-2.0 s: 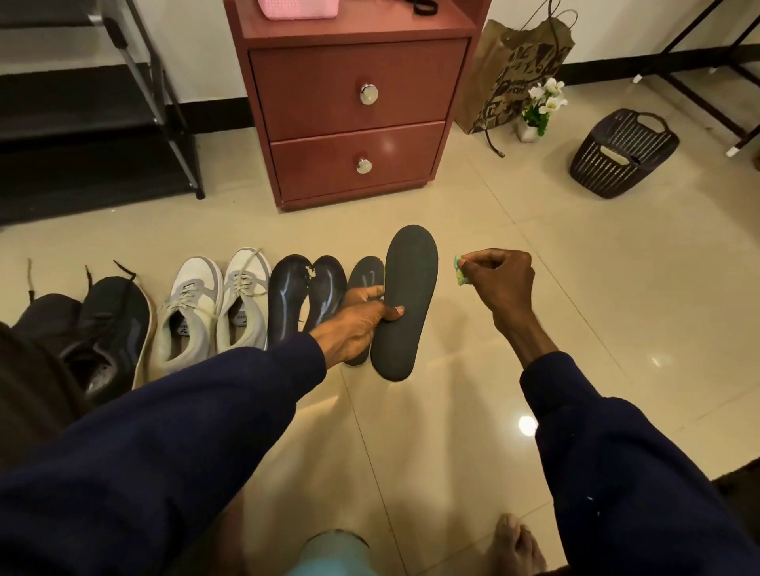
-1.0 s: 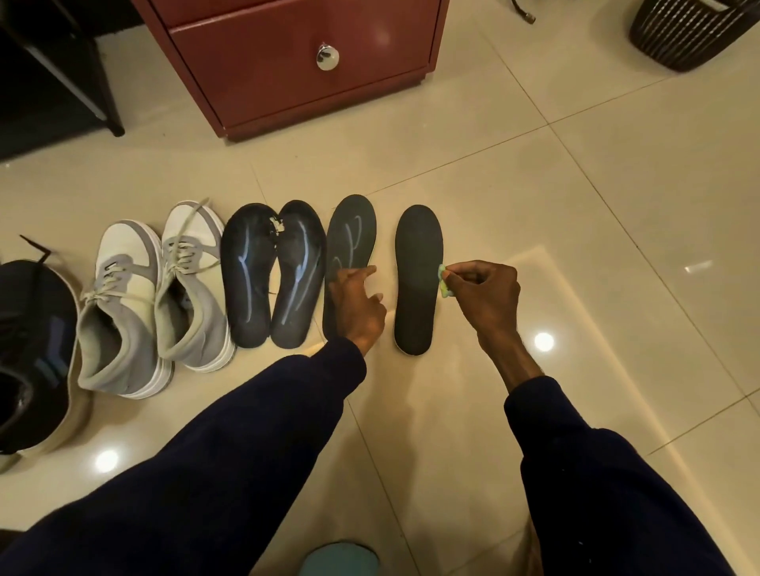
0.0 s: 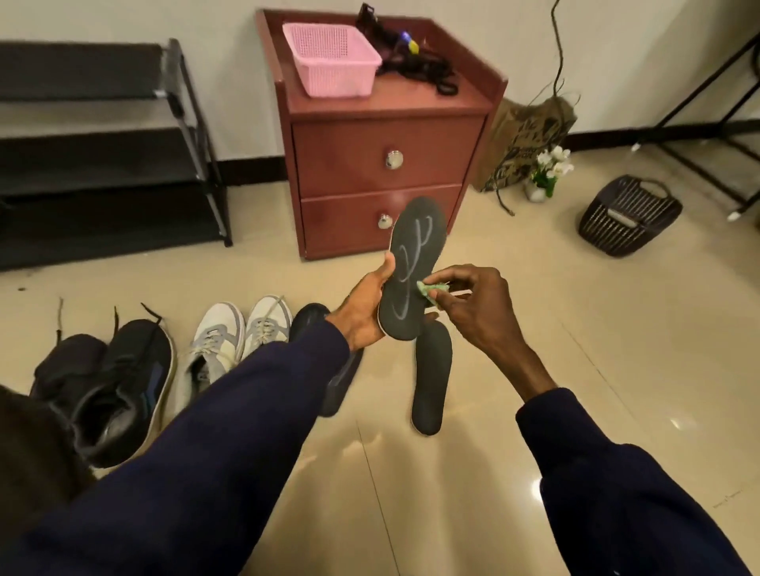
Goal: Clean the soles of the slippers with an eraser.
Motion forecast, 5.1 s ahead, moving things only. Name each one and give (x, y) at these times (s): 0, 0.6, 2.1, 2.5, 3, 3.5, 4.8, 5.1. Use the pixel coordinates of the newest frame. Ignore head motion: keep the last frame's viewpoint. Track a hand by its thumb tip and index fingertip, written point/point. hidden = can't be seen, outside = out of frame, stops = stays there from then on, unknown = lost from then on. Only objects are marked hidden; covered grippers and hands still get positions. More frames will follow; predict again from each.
dark grey insole with chalk marks: (410, 268) (436, 201) (410, 272) (411, 278) (409, 286) (411, 290) (411, 293) (413, 307)
small green eraser: (431, 289) (441, 279) (416, 319) (403, 329) (381, 366) (421, 322) (389, 345) (432, 306)
left hand: (394, 253)/(428, 266) (392, 193)/(447, 223) (382, 261)/(417, 286) (382, 266)/(420, 291) (383, 275)/(417, 301) (388, 275)/(422, 300) (389, 287)/(419, 311) (394, 286)/(426, 313)
right hand: (430, 287)/(427, 280) (440, 279)/(435, 265) (407, 330)/(406, 324) (396, 341)/(393, 332) (383, 364)/(378, 360) (414, 328)/(411, 324) (385, 360)/(380, 353) (423, 315)/(421, 305)

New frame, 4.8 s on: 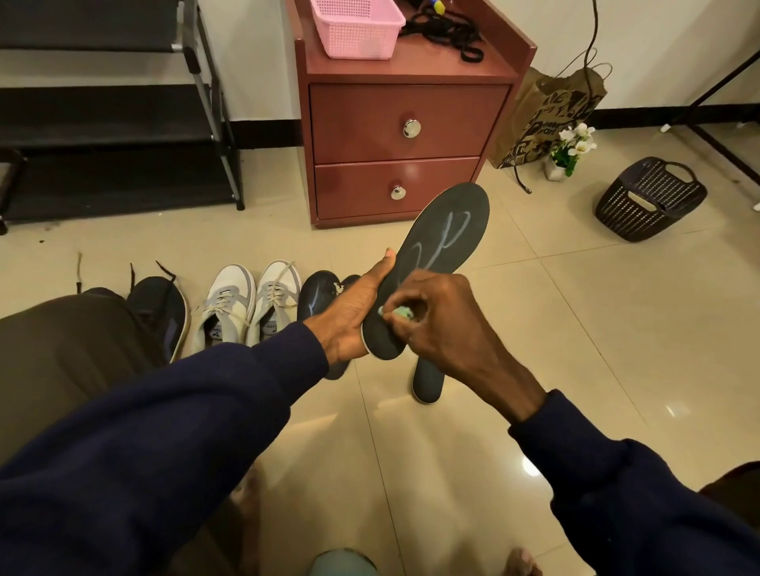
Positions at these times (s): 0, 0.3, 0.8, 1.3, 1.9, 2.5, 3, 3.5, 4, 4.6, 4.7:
dark grey insole with chalk marks: (422, 264) (423, 277) (427, 276) (427, 279) (423, 284) (423, 293) (423, 297) (421, 298) (422, 295) (422, 275) (425, 275)
small green eraser: (398, 312) (441, 278) (407, 306) (421, 298) (424, 293) (449, 269) (439, 275) (441, 276) (443, 273) (398, 318) (403, 326)
left hand: (400, 256)/(428, 282) (405, 256)/(435, 284) (409, 265)/(434, 292) (410, 266)/(436, 295) (409, 269)/(436, 298) (410, 273)/(439, 299) (412, 276)/(435, 304) (410, 275)/(436, 304) (412, 272)/(437, 299) (403, 267)/(429, 291) (403, 264)/(429, 291)
right hand: (393, 326)/(388, 319) (432, 286)/(431, 276) (404, 309)/(402, 302) (413, 302)/(410, 296) (418, 302)/(414, 294) (440, 269)/(441, 265) (425, 280)/(425, 278) (431, 274)/(430, 271) (433, 275)/(433, 270) (396, 327)/(389, 322) (398, 331)/(393, 327)

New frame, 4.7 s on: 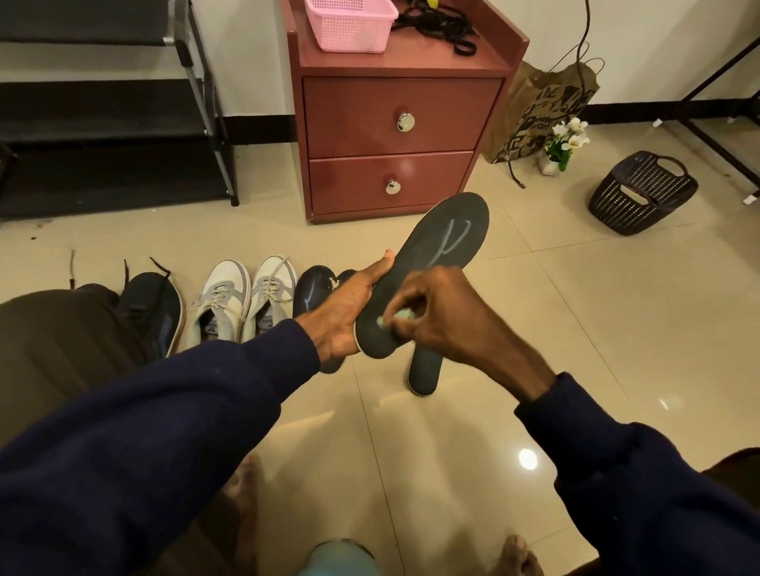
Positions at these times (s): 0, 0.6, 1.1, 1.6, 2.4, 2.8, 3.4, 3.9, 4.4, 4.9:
dark grey insole with chalk marks: (419, 266) (417, 255) (415, 262) (417, 262) (415, 276) (416, 280) (415, 286) (415, 261) (412, 266) (412, 258)
small green eraser: (398, 316) (391, 303) (382, 326) (418, 293) (435, 270) (426, 274) (435, 253) (387, 303) (385, 327) (409, 307)
right hand: (393, 320)/(387, 317) (385, 310)/(381, 303) (384, 334)/(381, 329) (412, 298)/(408, 293) (429, 272)/(425, 271) (419, 274)/(418, 271) (426, 256)/(427, 247) (379, 317)/(376, 309) (379, 332)/(376, 327) (405, 304)/(404, 300)

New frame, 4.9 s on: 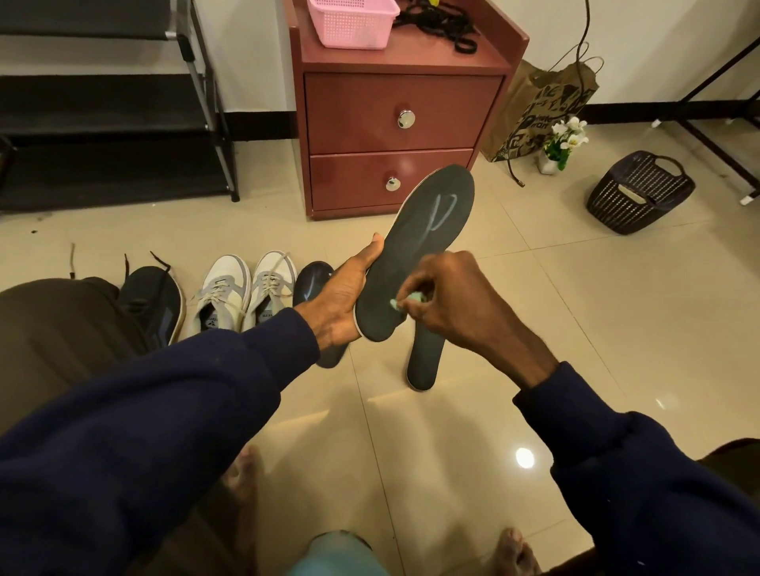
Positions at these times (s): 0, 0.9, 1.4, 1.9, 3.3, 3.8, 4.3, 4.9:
dark grey insole with chalk marks: (412, 252) (409, 249) (411, 252) (403, 271) (399, 312) (396, 311) (394, 320) (392, 314)
small green eraser: (408, 299) (408, 282) (417, 272) (401, 322) (459, 249) (452, 256) (409, 283) (427, 257)
left hand: (386, 239)/(420, 264) (382, 234)/(417, 259) (389, 242)/(419, 266) (386, 233)/(424, 263) (401, 252)/(435, 281) (398, 250)/(431, 283) (403, 259)/(434, 293) (408, 260)/(437, 283)
right hand: (405, 297)/(404, 293) (398, 287)/(396, 282) (406, 284)/(405, 275) (389, 330)/(386, 325) (452, 253)/(450, 245) (434, 267)/(433, 258) (400, 285)/(398, 278) (421, 257)/(420, 250)

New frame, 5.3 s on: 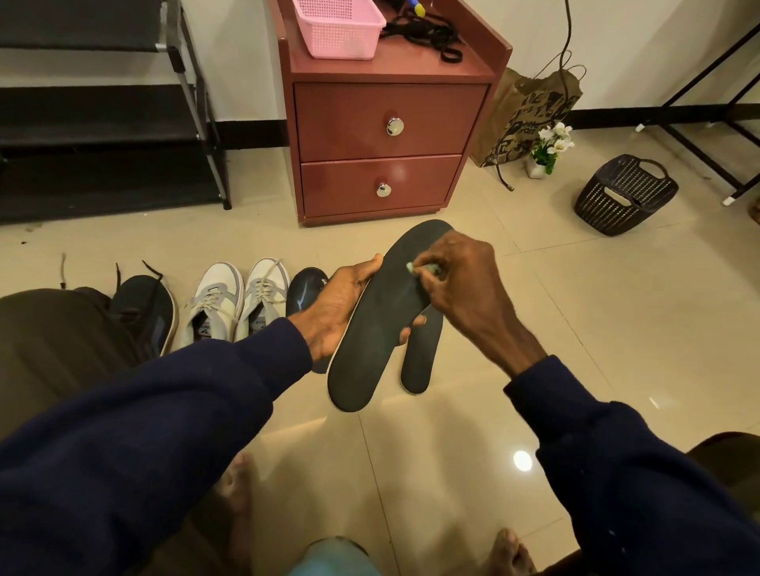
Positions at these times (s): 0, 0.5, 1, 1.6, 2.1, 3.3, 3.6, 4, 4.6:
small green eraser: (423, 268) (441, 260) (431, 273) (423, 277) (447, 258) (452, 249) (453, 248) (416, 282) (426, 274)
right hand: (417, 271)/(413, 264) (432, 265)/(433, 257) (423, 279)/(421, 271) (417, 281)/(415, 274) (439, 260)/(438, 254) (435, 252)/(434, 247) (443, 247)/(443, 244) (414, 286)/(408, 283) (419, 282)/(418, 274)

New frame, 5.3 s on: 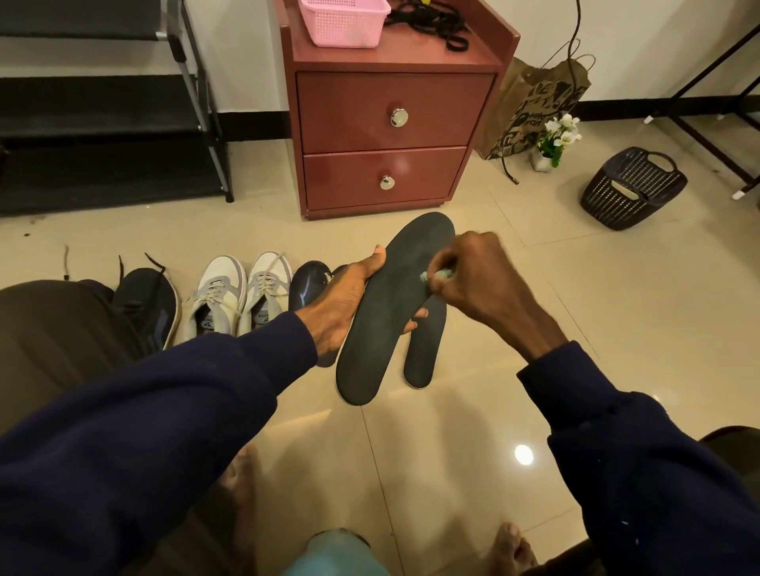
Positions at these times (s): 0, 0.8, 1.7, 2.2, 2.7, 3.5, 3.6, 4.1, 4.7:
dark grey insole with chalk marks: (389, 308) (387, 315) (387, 324) (387, 332) (380, 335) (377, 320) (375, 326) (388, 308) (388, 310)
small green eraser: (437, 276) (444, 264) (455, 247) (460, 242) (426, 262) (391, 289) (374, 318) (401, 307) (425, 275)
left hand: (383, 251)/(416, 281) (385, 258)/(418, 291) (393, 254)/(427, 286) (402, 262)/(433, 293) (394, 265)/(428, 293) (390, 251)/(414, 276) (390, 253)/(410, 278) (381, 245)/(410, 272) (380, 243)/(406, 270)
right hand: (433, 273)/(434, 276) (442, 263)/(441, 263) (450, 246)/(447, 243) (439, 243)/(439, 238) (415, 264)/(416, 255) (384, 294)/(383, 286) (372, 323)/(369, 318) (391, 311)/(390, 306) (415, 282)/(418, 276)

